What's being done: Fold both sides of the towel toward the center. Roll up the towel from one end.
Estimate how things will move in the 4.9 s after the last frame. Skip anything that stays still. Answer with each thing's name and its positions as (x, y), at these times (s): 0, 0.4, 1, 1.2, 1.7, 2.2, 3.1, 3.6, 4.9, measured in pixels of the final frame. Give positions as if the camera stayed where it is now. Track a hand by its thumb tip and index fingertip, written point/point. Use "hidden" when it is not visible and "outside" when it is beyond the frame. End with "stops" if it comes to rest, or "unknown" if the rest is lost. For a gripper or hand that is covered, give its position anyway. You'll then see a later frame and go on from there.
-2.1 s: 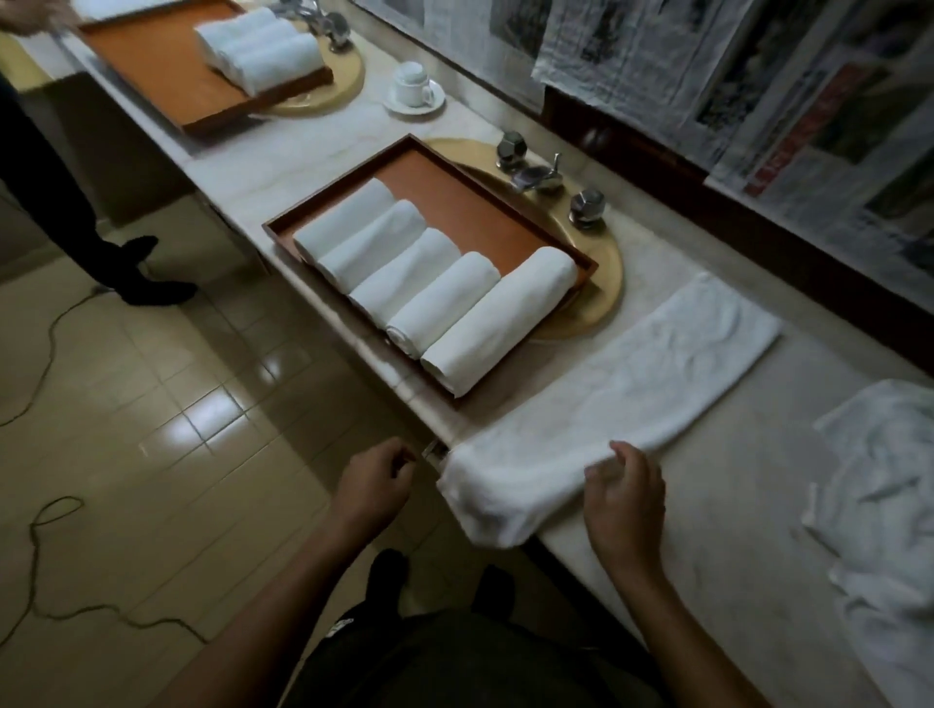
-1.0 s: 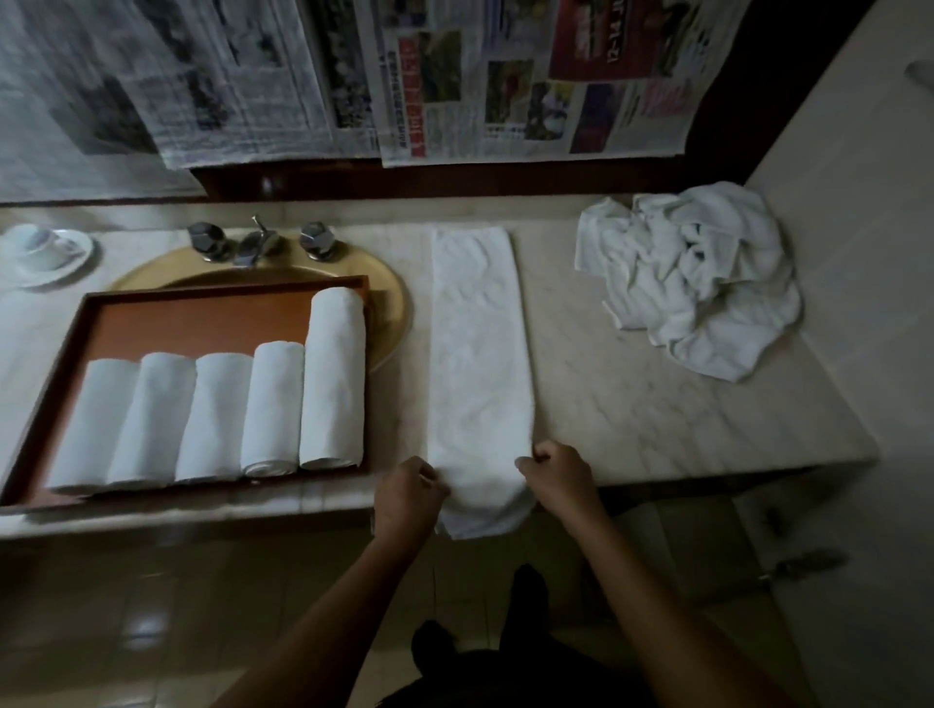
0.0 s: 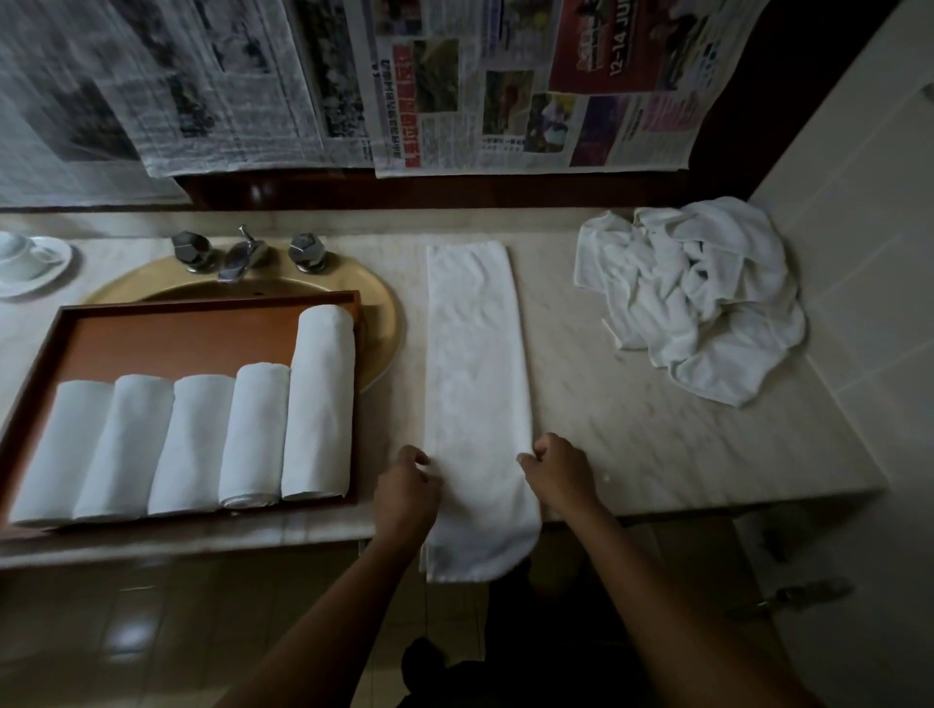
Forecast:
white hand towel: (479, 404) (478, 382) (475, 360) (474, 360) (468, 359) (468, 349) (463, 343) (468, 333) (474, 356)
left hand: (438, 473)/(427, 464) (471, 422)/(471, 398) (486, 412)/(472, 375) (485, 409)/(472, 375) (494, 420)/(482, 386) (493, 414)/(480, 379) (493, 435)/(481, 395) (471, 434)/(461, 407) (430, 468)/(420, 469)
right hand: (520, 455)/(532, 456) (491, 374)/(485, 347) (439, 265)/(438, 247) (437, 307)/(432, 289) (445, 278)/(442, 265) (435, 282)/(426, 264) (452, 328)/(439, 305) (484, 354)/(481, 331) (531, 482)/(525, 476)

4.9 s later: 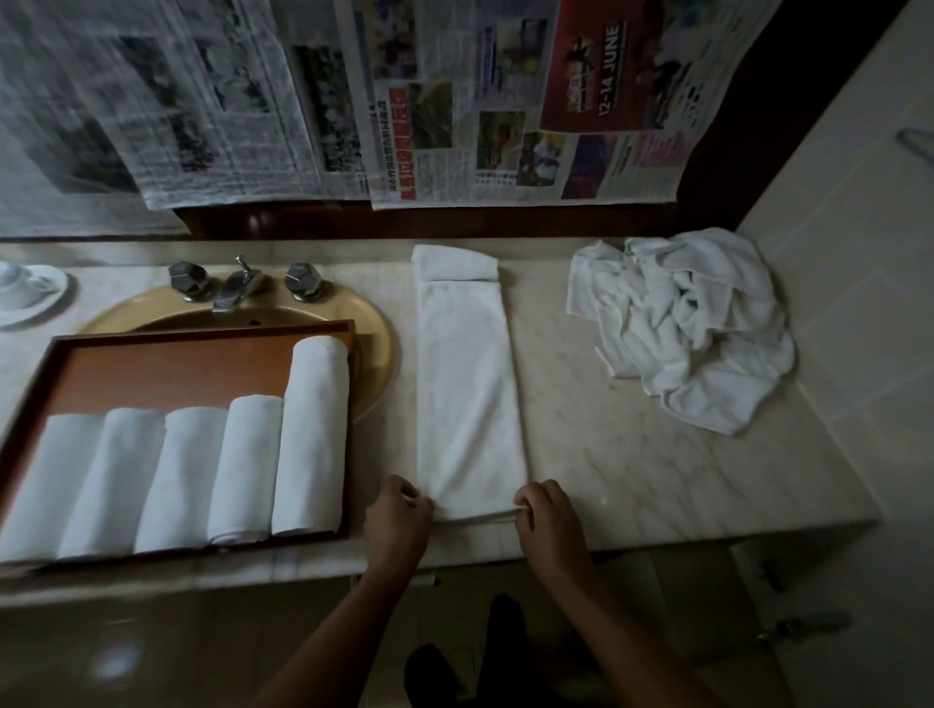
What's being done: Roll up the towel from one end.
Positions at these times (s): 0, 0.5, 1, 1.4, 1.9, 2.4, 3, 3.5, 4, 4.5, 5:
white hand towel: (468, 387) (467, 388) (469, 387) (472, 389) (469, 393) (470, 389) (463, 387) (465, 386) (464, 386) (465, 388) (463, 413)
left hand: (423, 501)/(413, 503) (428, 502)/(420, 506) (430, 446)/(423, 458) (428, 446)/(427, 453) (426, 425)/(425, 431) (423, 398)/(420, 407) (455, 430)/(452, 412) (488, 476)/(473, 432) (489, 475)/(473, 431) (479, 478)/(468, 441) (427, 589)/(438, 548)
right hand: (526, 515)/(519, 509) (530, 522)/(519, 514) (511, 455)/(527, 458) (511, 446)/(526, 444) (502, 400)/(518, 406) (507, 382)/(517, 384) (466, 393)/(452, 374) (434, 323)/(429, 303) (413, 315)/(408, 296) (533, 461)/(537, 435) (508, 598)/(503, 537)

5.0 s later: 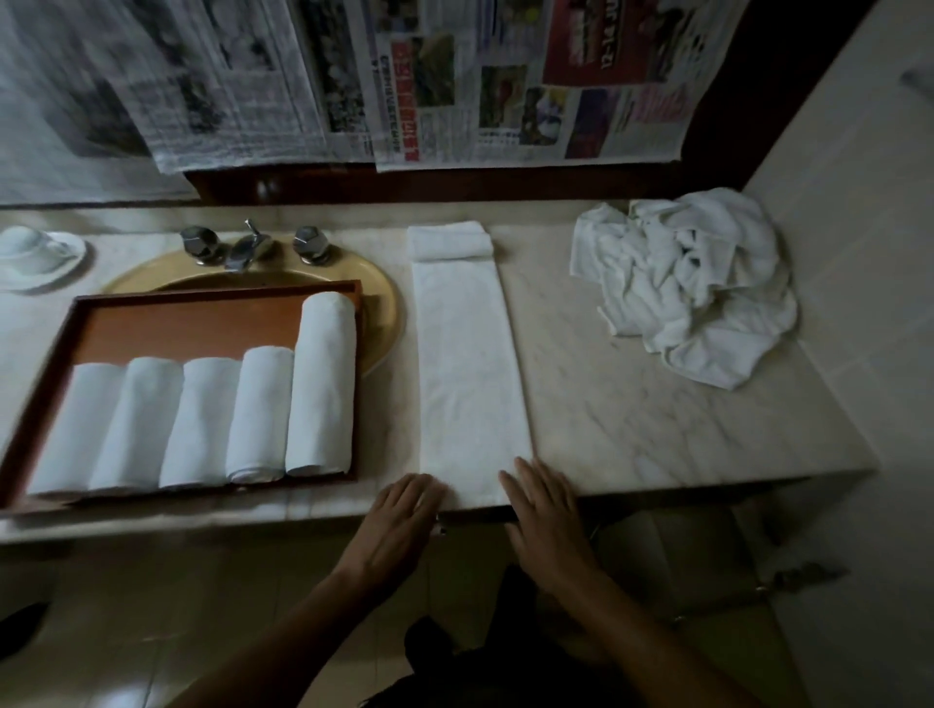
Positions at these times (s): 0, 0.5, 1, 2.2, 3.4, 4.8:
white hand towel: (467, 365) (469, 369) (471, 364) (473, 367) (473, 361) (474, 385)
left hand: (433, 527)/(443, 491) (423, 514)/(438, 509) (431, 479)/(430, 476) (449, 481)/(452, 481) (440, 496)/(455, 473) (449, 502)/(455, 481)
right hand: (511, 539)/(505, 482) (527, 494)/(516, 494) (517, 473)/(513, 459) (499, 478)/(499, 479) (527, 478)/(494, 455) (529, 489)/(502, 472)

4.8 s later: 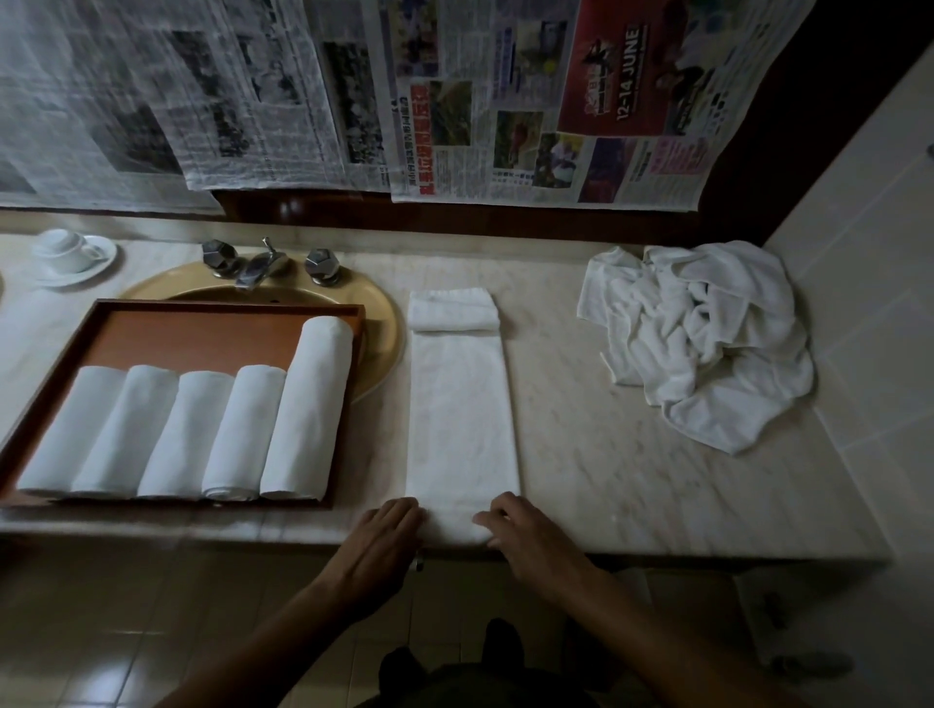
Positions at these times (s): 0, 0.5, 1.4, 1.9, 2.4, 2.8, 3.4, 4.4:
white hand towel: (460, 423) (459, 416) (459, 410) (461, 430) (461, 425) (461, 415) (455, 456) (451, 436)
left hand: (419, 543)/(428, 521) (420, 503)/(417, 502) (424, 552)/(441, 481) (428, 526)/(429, 505) (441, 526)/(439, 488) (442, 499)/(451, 446) (424, 546)/(427, 510) (445, 512)/(446, 459)
right hand: (504, 537)/(478, 516) (490, 538)/(468, 516) (501, 516)/(467, 476) (496, 507)/(485, 492) (499, 539)/(472, 489) (491, 516)/(475, 460) (477, 546)/(481, 512) (483, 526)/(462, 465)

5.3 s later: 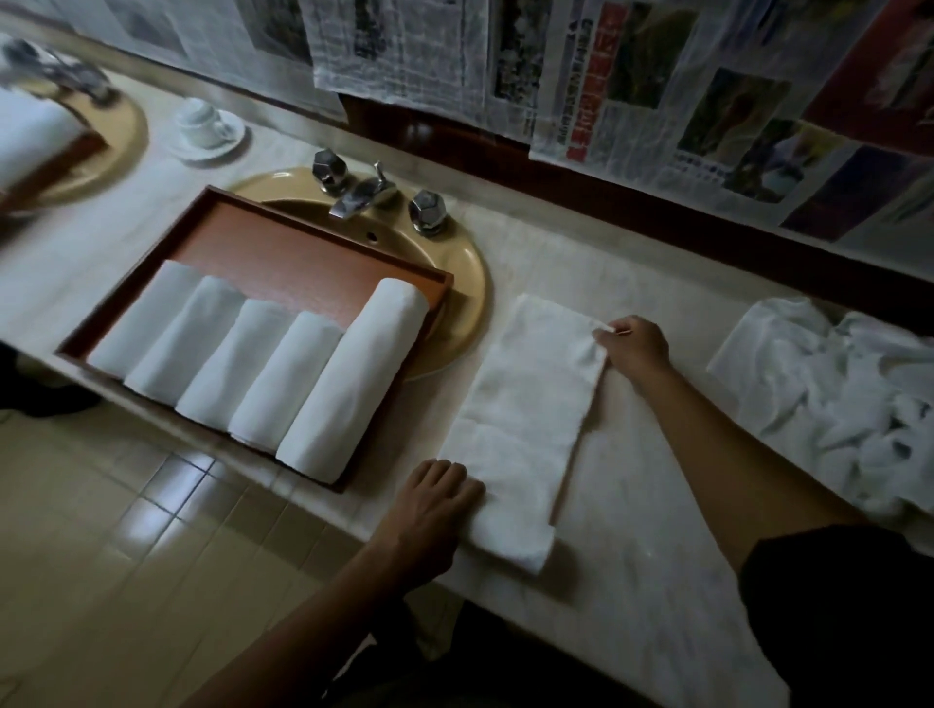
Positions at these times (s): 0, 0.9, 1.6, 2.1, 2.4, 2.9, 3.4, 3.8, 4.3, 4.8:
white hand towel: (522, 435) (515, 439) (518, 437) (491, 471) (491, 465) (499, 447) (506, 438) (500, 458) (506, 463) (511, 454)
left hand: (457, 540)/(481, 496) (459, 537)/(478, 496) (463, 538)/(484, 491) (426, 574)/(437, 512) (443, 513)/(442, 507) (456, 475)/(431, 473) (466, 520)/(482, 449) (440, 527)/(458, 462) (464, 480)/(461, 466) (474, 480)/(474, 434)
right hand: (592, 334)/(606, 337) (532, 363)/(541, 340) (489, 558)/(504, 504) (483, 584)/(504, 541) (506, 535)/(515, 521) (480, 558)/(483, 506) (483, 532)/(493, 468) (483, 549)/(512, 495) (505, 504)/(519, 483) (513, 536)/(509, 472)

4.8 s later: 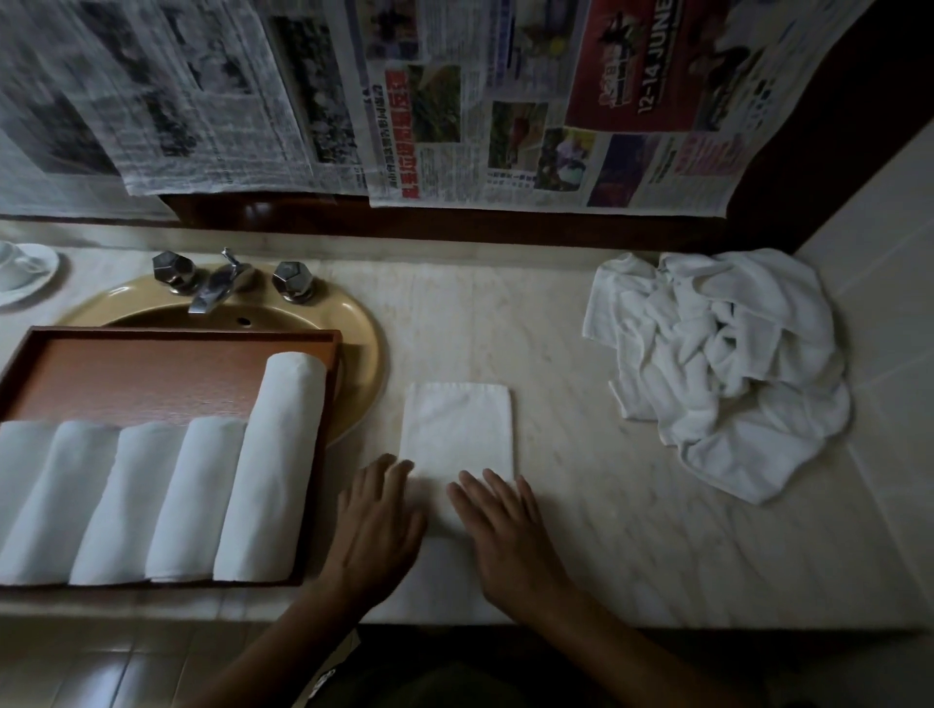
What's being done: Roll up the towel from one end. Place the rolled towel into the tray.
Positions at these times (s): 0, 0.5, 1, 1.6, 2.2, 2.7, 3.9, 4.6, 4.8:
white hand towel: (452, 470) (453, 472) (454, 508) (447, 488) (435, 474) (387, 545) outside outside outside
left hand: (427, 509)/(412, 467) (429, 527)/(432, 458) (431, 535)/(425, 503) (418, 466)/(400, 474) (405, 450)/(404, 458) (350, 509)/(344, 502) outside outside outside
right hand: (482, 544)/(457, 488) (475, 524)/(458, 458) (471, 522)/(476, 499) (473, 543)/(448, 476) (458, 501)/(440, 442) (398, 555)/(430, 472) outside outside outside

